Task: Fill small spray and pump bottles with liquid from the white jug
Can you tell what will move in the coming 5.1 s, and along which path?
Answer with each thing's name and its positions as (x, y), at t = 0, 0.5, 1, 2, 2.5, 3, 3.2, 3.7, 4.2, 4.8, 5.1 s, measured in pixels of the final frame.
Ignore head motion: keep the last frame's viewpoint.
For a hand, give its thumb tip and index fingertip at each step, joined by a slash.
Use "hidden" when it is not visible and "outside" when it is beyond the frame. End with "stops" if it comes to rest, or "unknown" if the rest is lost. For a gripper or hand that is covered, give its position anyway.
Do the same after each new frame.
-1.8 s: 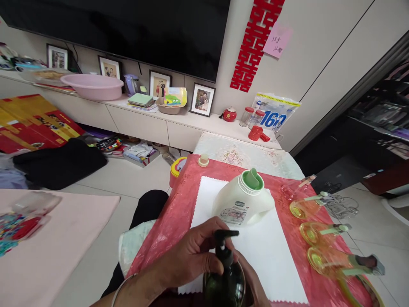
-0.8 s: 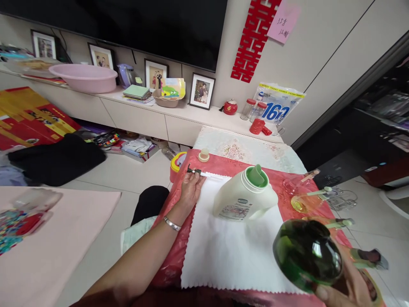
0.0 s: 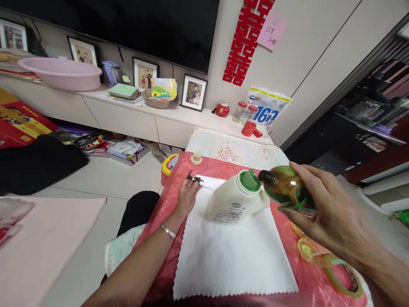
dark green round bottle: (289, 188) (286, 184) (285, 183) (285, 180) (283, 178) (283, 178) (282, 177) (281, 175) (280, 173) (280, 169) (279, 167)
right hand: (287, 203)/(291, 166) (290, 194)/(284, 165) (295, 193)/(282, 166) (294, 187)/(277, 165) (295, 184)/(275, 165) (296, 181)/(274, 166) (298, 181)/(273, 166) (301, 178)/(272, 165) (296, 177)/(270, 166) (300, 173)/(271, 167) (295, 173)/(269, 167)

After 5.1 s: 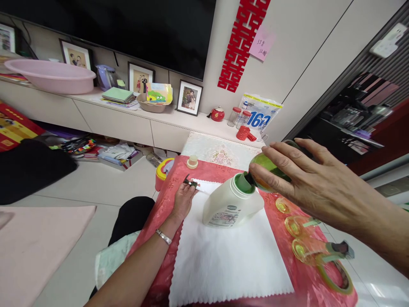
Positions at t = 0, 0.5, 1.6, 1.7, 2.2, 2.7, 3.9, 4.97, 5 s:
dark green round bottle: (270, 170) (270, 166) (286, 176) (299, 185) (257, 258) (226, 260) (218, 269) stops
black pump head with tube: (192, 183) (192, 183) (191, 183) (190, 183) (165, 185) (172, 214) (200, 239) stops
left hand: (195, 186)/(191, 183) (194, 186)/(191, 183) (194, 186)/(190, 183) (193, 185)/(189, 183) (166, 185)/(162, 186) (173, 220)/(171, 209) (206, 255)/(203, 238) (207, 251)/(203, 235) (207, 251)/(202, 235)
right hand: (285, 174)/(261, 169) (287, 171)/(259, 170) (291, 183)/(284, 160) (298, 199)/(300, 163) (253, 271)/(262, 236) (224, 273)/(230, 237) (212, 281)/(223, 242) (208, 284)/(223, 241) (208, 284)/(223, 241)

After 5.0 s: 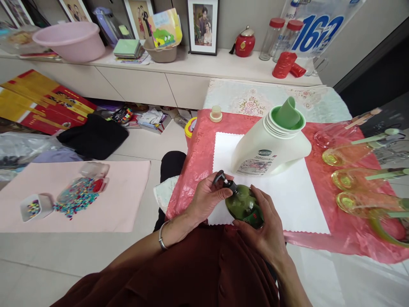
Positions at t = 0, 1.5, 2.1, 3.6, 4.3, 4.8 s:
dark green round bottle: (244, 206) (242, 205) (239, 203) (234, 97) stops
black pump head with tube: (225, 182) (225, 178) (222, 179) (235, 76) (236, 81) (236, 81)
left hand: (234, 191)/(230, 179) (232, 191)/(229, 178) (230, 192)/(227, 175) (237, 84)/(235, 80) (227, 97)/(226, 89) (212, 169)/(212, 162)

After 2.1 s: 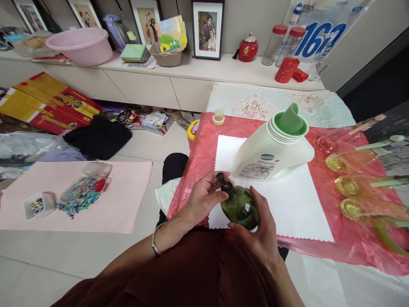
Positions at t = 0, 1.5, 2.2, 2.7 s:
dark green round bottle: (240, 207) (236, 101) stops
black pump head with tube: (224, 182) (238, 81) (239, 85) (239, 85)
clear ribbed spray bottle: (364, 211) (364, 211) (364, 211) (394, 216)
left hand: (232, 195)/(229, 178) (240, 88)/(238, 84) (229, 101)/(229, 93) (214, 172)/(214, 165)

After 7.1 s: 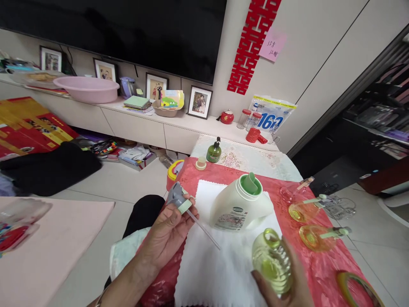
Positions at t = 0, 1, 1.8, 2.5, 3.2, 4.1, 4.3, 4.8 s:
clear ribbed spray bottle: hidden (282, 187) (278, 184) (276, 180) (274, 177) (321, 224) (271, 257) (240, 264)
grey trigger spray head: (178, 199) (192, 224) (193, 225) (194, 225) (193, 225) (186, 211) (179, 207) (186, 211)
left hand: (181, 211)/(187, 200) (191, 236)/(198, 225) (192, 236)/(200, 225) (193, 237)/(199, 226) (193, 237)/(200, 227) (187, 224)/(191, 213) (184, 213)/(185, 209) (191, 223)/(193, 212)

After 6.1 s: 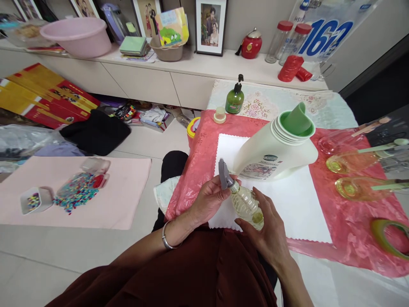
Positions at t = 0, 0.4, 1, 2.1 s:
right hand: (240, 215)/(254, 188) (237, 214)/(252, 190) (234, 214)/(249, 189) (231, 215)/(246, 189)

